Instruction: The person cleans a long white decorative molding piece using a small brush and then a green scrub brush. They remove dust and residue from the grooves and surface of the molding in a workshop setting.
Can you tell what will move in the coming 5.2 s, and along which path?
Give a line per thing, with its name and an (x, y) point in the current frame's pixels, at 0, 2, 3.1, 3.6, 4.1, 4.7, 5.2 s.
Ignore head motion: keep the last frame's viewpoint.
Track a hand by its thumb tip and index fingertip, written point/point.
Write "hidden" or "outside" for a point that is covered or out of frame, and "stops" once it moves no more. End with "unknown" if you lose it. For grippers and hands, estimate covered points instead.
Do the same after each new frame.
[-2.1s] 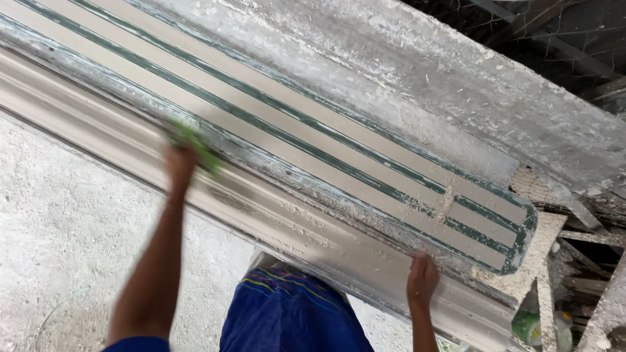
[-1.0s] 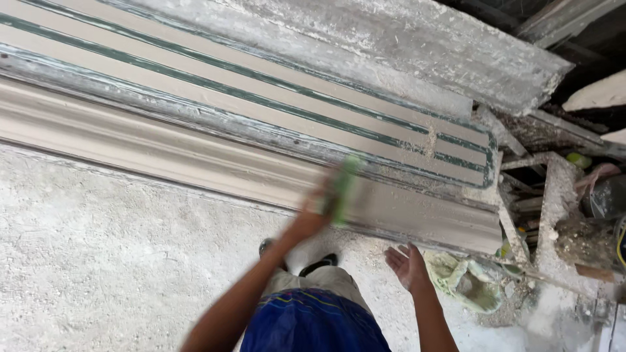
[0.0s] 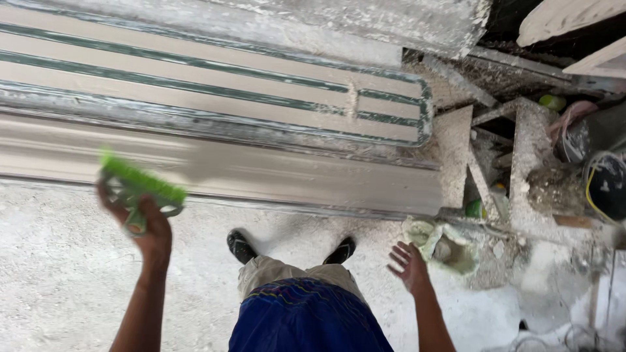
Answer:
green hand brush: (140, 191) (339, 140) (430, 163) (223, 90) (307, 57) (367, 48) (317, 38)
left hand: (173, 193)/(143, 177) (325, 145)/(324, 126) (425, 159)/(422, 142) (235, 74)/(214, 49) (300, 60)/(304, 31) (363, 59)/(359, 48) (329, 40)/(326, 35)
right hand: (409, 239)/(395, 240) (452, 166)/(446, 164) (441, 150)/(425, 153) (426, 153)/(421, 154) (422, 103)/(427, 103) (405, 77)/(405, 84) (397, 77)/(401, 82)

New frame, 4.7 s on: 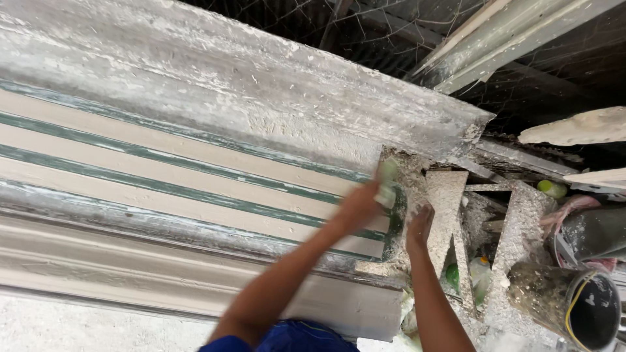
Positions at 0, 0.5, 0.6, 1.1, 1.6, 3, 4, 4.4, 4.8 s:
green hand brush: (387, 186) (336, 155) (388, 185) (374, 163) (374, 198) (430, 323) outside outside outside
left hand: (381, 198)/(378, 181) (348, 160)/(346, 152) (394, 192)/(396, 172) (393, 163)/(388, 157) (406, 195)/(403, 173) (438, 331)/(414, 296) outside outside outside
right hand: (425, 204)/(424, 202) (416, 207)/(420, 203) (420, 216)/(425, 212) (432, 209)/(423, 210) (441, 246)/(427, 247) (452, 297)/(437, 292) (455, 317)/(446, 313) outside/(400, 343) (243, 330)/(240, 326)

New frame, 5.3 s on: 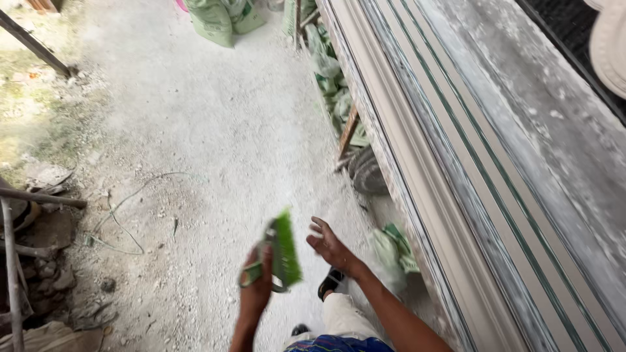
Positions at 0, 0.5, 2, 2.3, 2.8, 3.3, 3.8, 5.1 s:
green hand brush: (277, 254) (270, 156) outside outside outside stops
long green three-channel plaster mold: (484, 176) (484, 176) (484, 176) (484, 176) (484, 176) (382, 14) outside (372, 33)
left hand: (267, 249)/(271, 242) (267, 157)/(269, 156) outside outside outside outside outside outside
right hand: (311, 241)/(314, 223) (325, 202)/(333, 205) outside outside outside (363, 41)/(358, 50) (374, 3)/(367, 15) (359, 51)/(355, 55)

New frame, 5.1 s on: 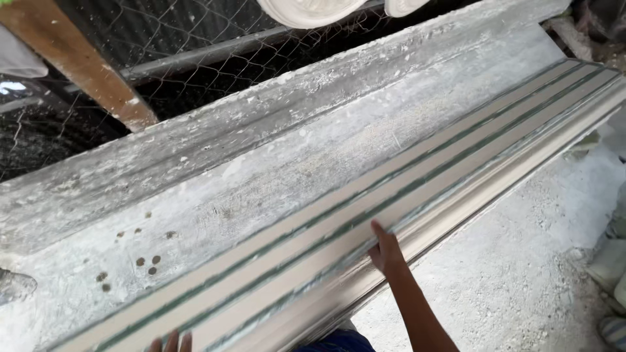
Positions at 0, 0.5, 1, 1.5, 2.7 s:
long green three-channel plaster mold: (367, 207) (374, 208) (311, 221) (305, 230) (297, 248)
left hand: (189, 341)/(192, 312) (180, 333)/(181, 314) (181, 227)/(176, 225) (184, 238)/(174, 241) (159, 284)/(157, 302)
right hand: (374, 224)/(369, 230) (385, 197)/(377, 210) (319, 159)/(337, 175) (310, 169)/(324, 182) (354, 182)/(361, 193)

